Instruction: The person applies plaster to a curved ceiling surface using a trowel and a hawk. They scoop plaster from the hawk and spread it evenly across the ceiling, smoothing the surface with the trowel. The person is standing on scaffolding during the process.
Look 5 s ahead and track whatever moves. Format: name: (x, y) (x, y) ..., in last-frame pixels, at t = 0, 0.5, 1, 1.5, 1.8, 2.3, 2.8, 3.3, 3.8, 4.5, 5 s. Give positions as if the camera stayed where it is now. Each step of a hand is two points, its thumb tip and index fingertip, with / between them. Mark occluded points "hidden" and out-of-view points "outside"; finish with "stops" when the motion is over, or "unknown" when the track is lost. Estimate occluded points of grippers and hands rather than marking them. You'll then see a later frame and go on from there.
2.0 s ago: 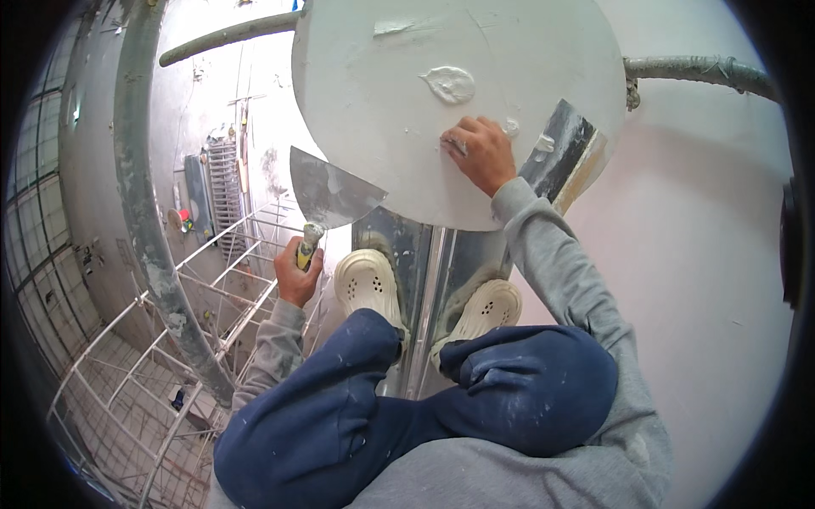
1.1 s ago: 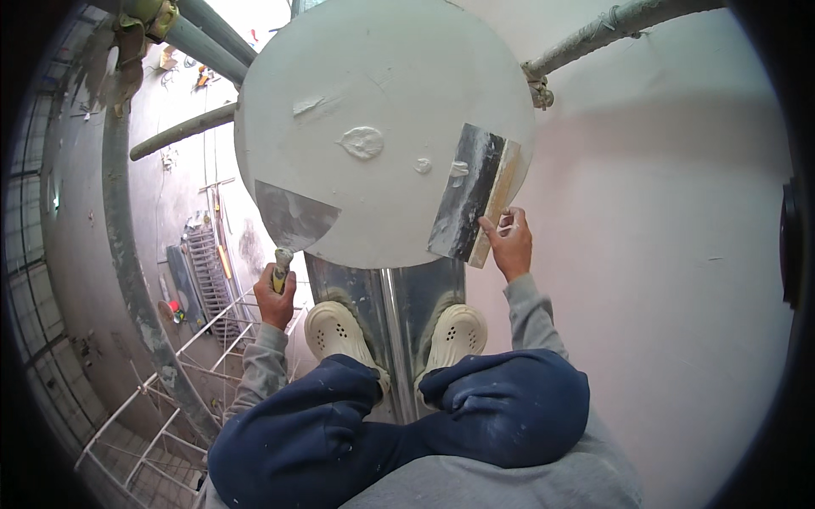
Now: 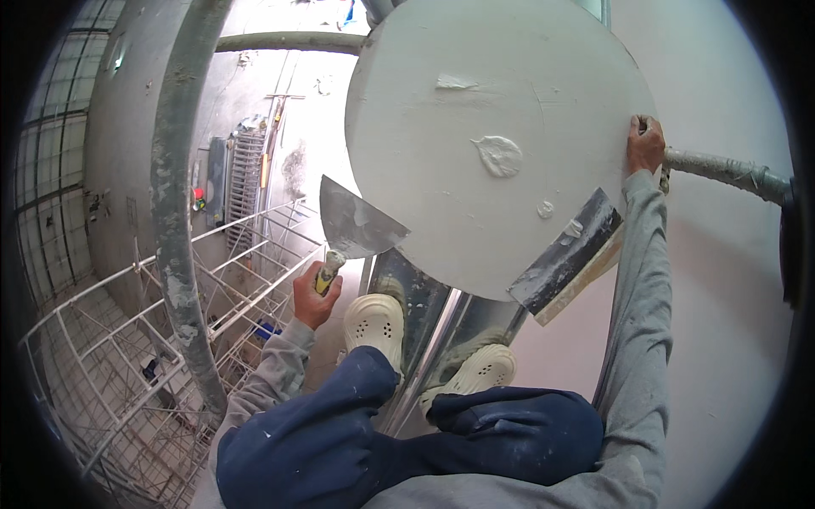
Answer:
putty knife with yellow-black handle: (352, 232) (364, 219) (377, 204) (341, 212) (347, 208) (302, 229) (336, 210) (456, 263) (366, 227) (342, 235) (328, 225)
wide skimming trowel with wooden grip: (568, 257) (568, 257) (601, 280) (571, 212) (510, 297) (501, 163) (501, 335) (579, 307) (512, 104) (479, 122) (488, 164)
left hand: (340, 278)/(329, 276) (351, 264)/(343, 263) (354, 251)/(358, 255) (351, 265)/(351, 252) (358, 260)/(359, 247) (319, 277)/(319, 266) (326, 253)/(346, 253) (425, 301)/(436, 297) (347, 269)/(369, 262) (322, 278)/(346, 270) (314, 265)/(337, 258)
right hand: (633, 118)/(637, 119) (610, 284)/(612, 280) (606, 300)/(615, 278) (596, 237)/(582, 209) (539, 304)/(524, 281) (537, 188)/(500, 156) (535, 339)/(512, 324) (555, 330)/(556, 303) (547, 124)/(508, 89) (508, 136)/(465, 118) (512, 169)/(473, 150)

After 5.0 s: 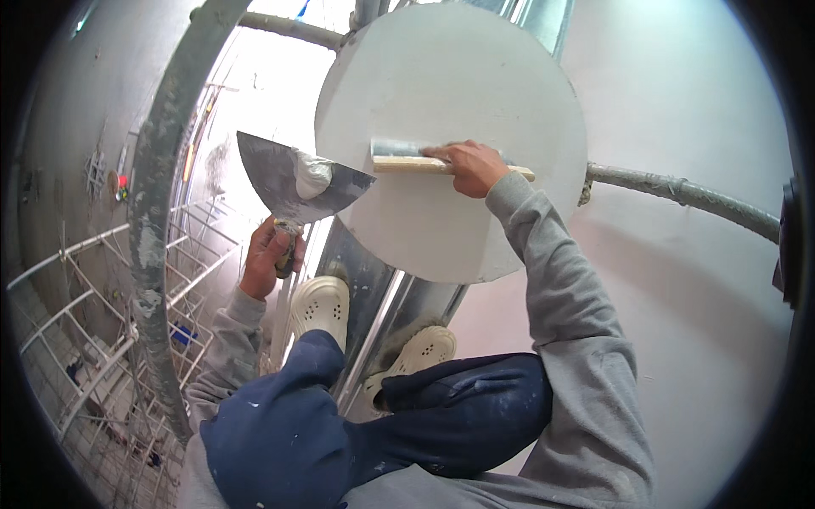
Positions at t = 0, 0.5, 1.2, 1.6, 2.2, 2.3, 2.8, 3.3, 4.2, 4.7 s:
putty knife with yellow-black handle: (298, 195) (285, 199) (296, 183) (292, 189) (321, 172) (327, 172) (285, 207) (289, 155) (428, 224) (327, 199)
wide skimming trowel with wooden grip: (443, 159) (424, 171) (467, 217) (525, 59) (477, 234) (459, 251) (471, 39) (446, 238) (535, 264) (552, 121)
left hand: (282, 233)/(299, 230) (271, 241)/(289, 236) (282, 220)/(299, 219) (279, 226)/(296, 222) (305, 208)/(321, 205) (309, 211)/(326, 206) (268, 248)/(291, 240) (275, 197)/(295, 194) (399, 273)/(403, 265) (311, 242)/(325, 236)
right hand: (463, 165)/(430, 146) (439, 181)/(401, 164) (487, 228)/(450, 208) (549, 76)/(519, 52) (490, 257)/(469, 223) (483, 272)/(463, 240) (488, 56)/(474, 38) (454, 258)/(429, 230) (520, 282)/(508, 263) (572, 142)/(547, 109)

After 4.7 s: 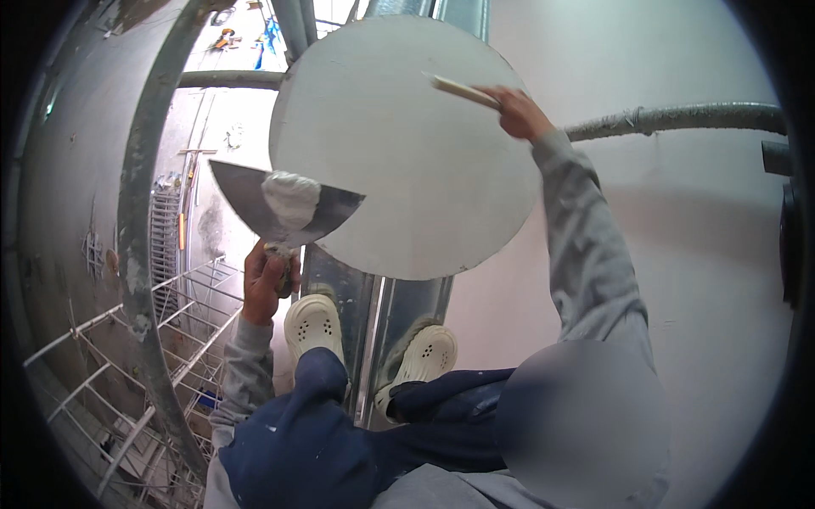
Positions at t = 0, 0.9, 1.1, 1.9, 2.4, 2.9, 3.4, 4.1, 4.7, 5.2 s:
putty knife with yellow-black handle: (283, 216) (339, 208) (376, 223) (341, 195) (330, 186) (406, 216) (340, 206) (417, 206) (405, 183) (284, 168)
wide skimming trowel with wooden grip: (484, 98) (531, 185) (562, 171) (592, 175) (547, 211) (456, 250) (574, 210) (552, 260) (474, 218) (543, 161)
left hand: (275, 255)/(290, 251) (319, 243)/(332, 244) (350, 262)/(359, 264) (320, 251)/(336, 242) (324, 242)/(335, 230) (375, 226)/(382, 198) (326, 235)/(325, 211) (382, 264)/(387, 272) (367, 199)/(386, 171) (279, 216)/(271, 199)
right hand: (510, 111)/(476, 88) (522, 238)/(513, 218) (558, 222)/(562, 208) (580, 224)/(587, 201) (582, 217)/(562, 197) (491, 253)/(460, 237) (594, 234)/(575, 208) (524, 248)/(523, 215) (512, 244)/(484, 214) (561, 178)/(560, 170)

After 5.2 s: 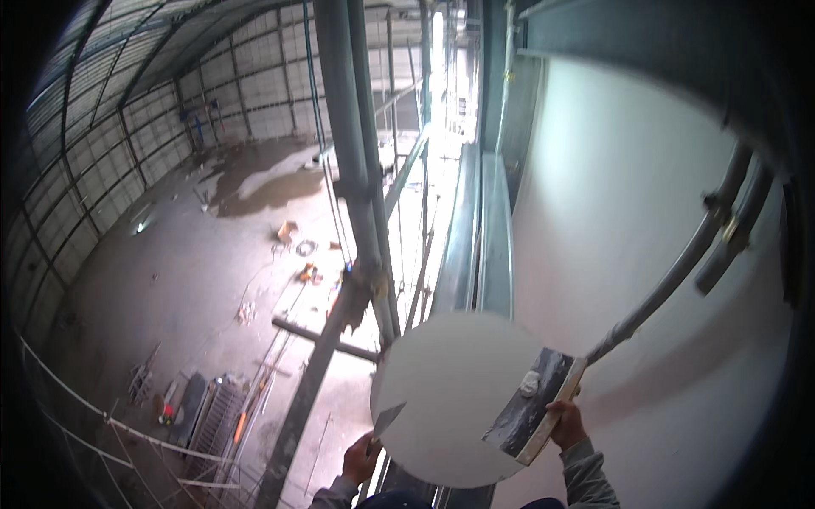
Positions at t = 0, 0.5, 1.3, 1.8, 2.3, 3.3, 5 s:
putty knife with yellow-black handle: (383, 424) (302, 488) hidden (402, 108) (630, 450) hidden hidden
wide skimming trowel with wooden grip: (535, 405) (587, 389) hidden hidden hidden hidden hidden
left hand: (379, 447)/(374, 439) outside unknown
right hand: (547, 410)/(548, 405) (607, 407)/(598, 378) unknown

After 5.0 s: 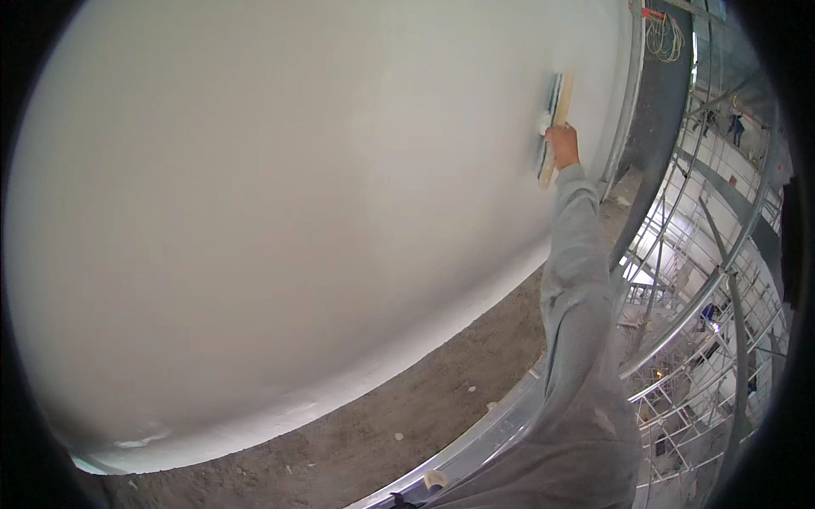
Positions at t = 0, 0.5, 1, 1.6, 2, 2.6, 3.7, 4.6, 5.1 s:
putty knife with yellow-black handle: hidden (154, 486) (211, 482) (153, 467) (213, 471) (203, 482) (142, 447) (182, 471) (190, 480)
wide skimming trowel with wooden grip: (554, 127) (430, 147) (292, 382) (509, 209) (564, 138) (415, 171) (208, 473) (578, 125) (536, 119)
left hand: (223, 504)/(243, 495) outside outside/(229, 507) (176, 505)/(193, 497) (240, 502)/(263, 505) outside/(228, 508) (165, 489)/(137, 462) (224, 489)/(236, 499) (229, 500)/(229, 490)
right hand: (548, 128)/(549, 122) (414, 169)/(445, 137) (316, 452)/(309, 419) (503, 259)/(516, 234) (564, 139)/(571, 122) (403, 194)/(423, 138) (237, 486)/(238, 473) (576, 121)/(577, 115) (533, 114)/(533, 109)

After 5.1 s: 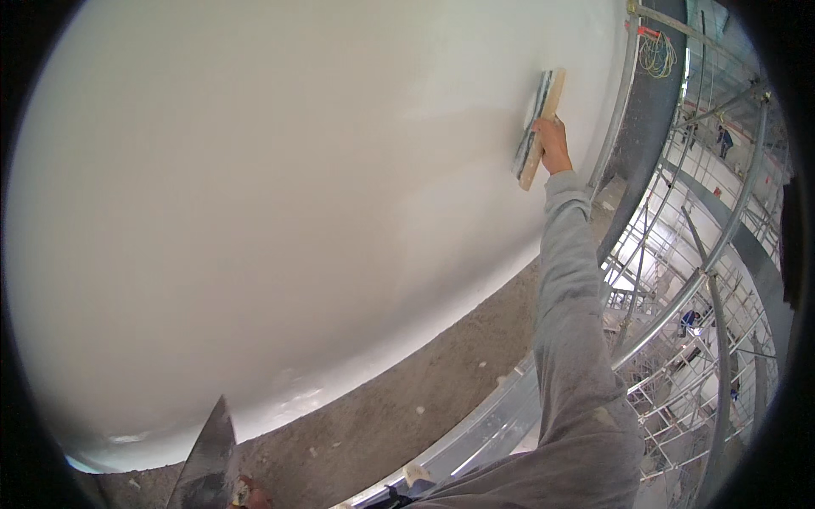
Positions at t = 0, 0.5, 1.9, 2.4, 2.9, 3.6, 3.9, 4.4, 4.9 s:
putty knife with yellow-black handle: (208, 468) (175, 465) (235, 470) (243, 477) (302, 418) (395, 394) (433, 380) (436, 349) hidden
wide skimming trowel with wooden grip: (539, 129) (296, 152) (453, 169) (468, 177) (668, 309) (667, 409) (663, 395) (678, 420) (672, 401)
left hand: (251, 487)/(250, 476) (212, 495)/(209, 481) (276, 497)/(284, 487) (283, 507)/(289, 488) (329, 481)/(346, 480) (435, 440)/(437, 447) (433, 452)/(439, 456) (427, 424)/(429, 434) (462, 399)/(461, 413)
right hand: (537, 124)/(536, 120) (304, 177)/(337, 108) (475, 149)/(469, 135) (489, 170)/(481, 148) (667, 321)/(674, 311) (658, 421)/(668, 419) (652, 410)/(666, 406) (671, 426)/(676, 430) (654, 412)/(667, 410)

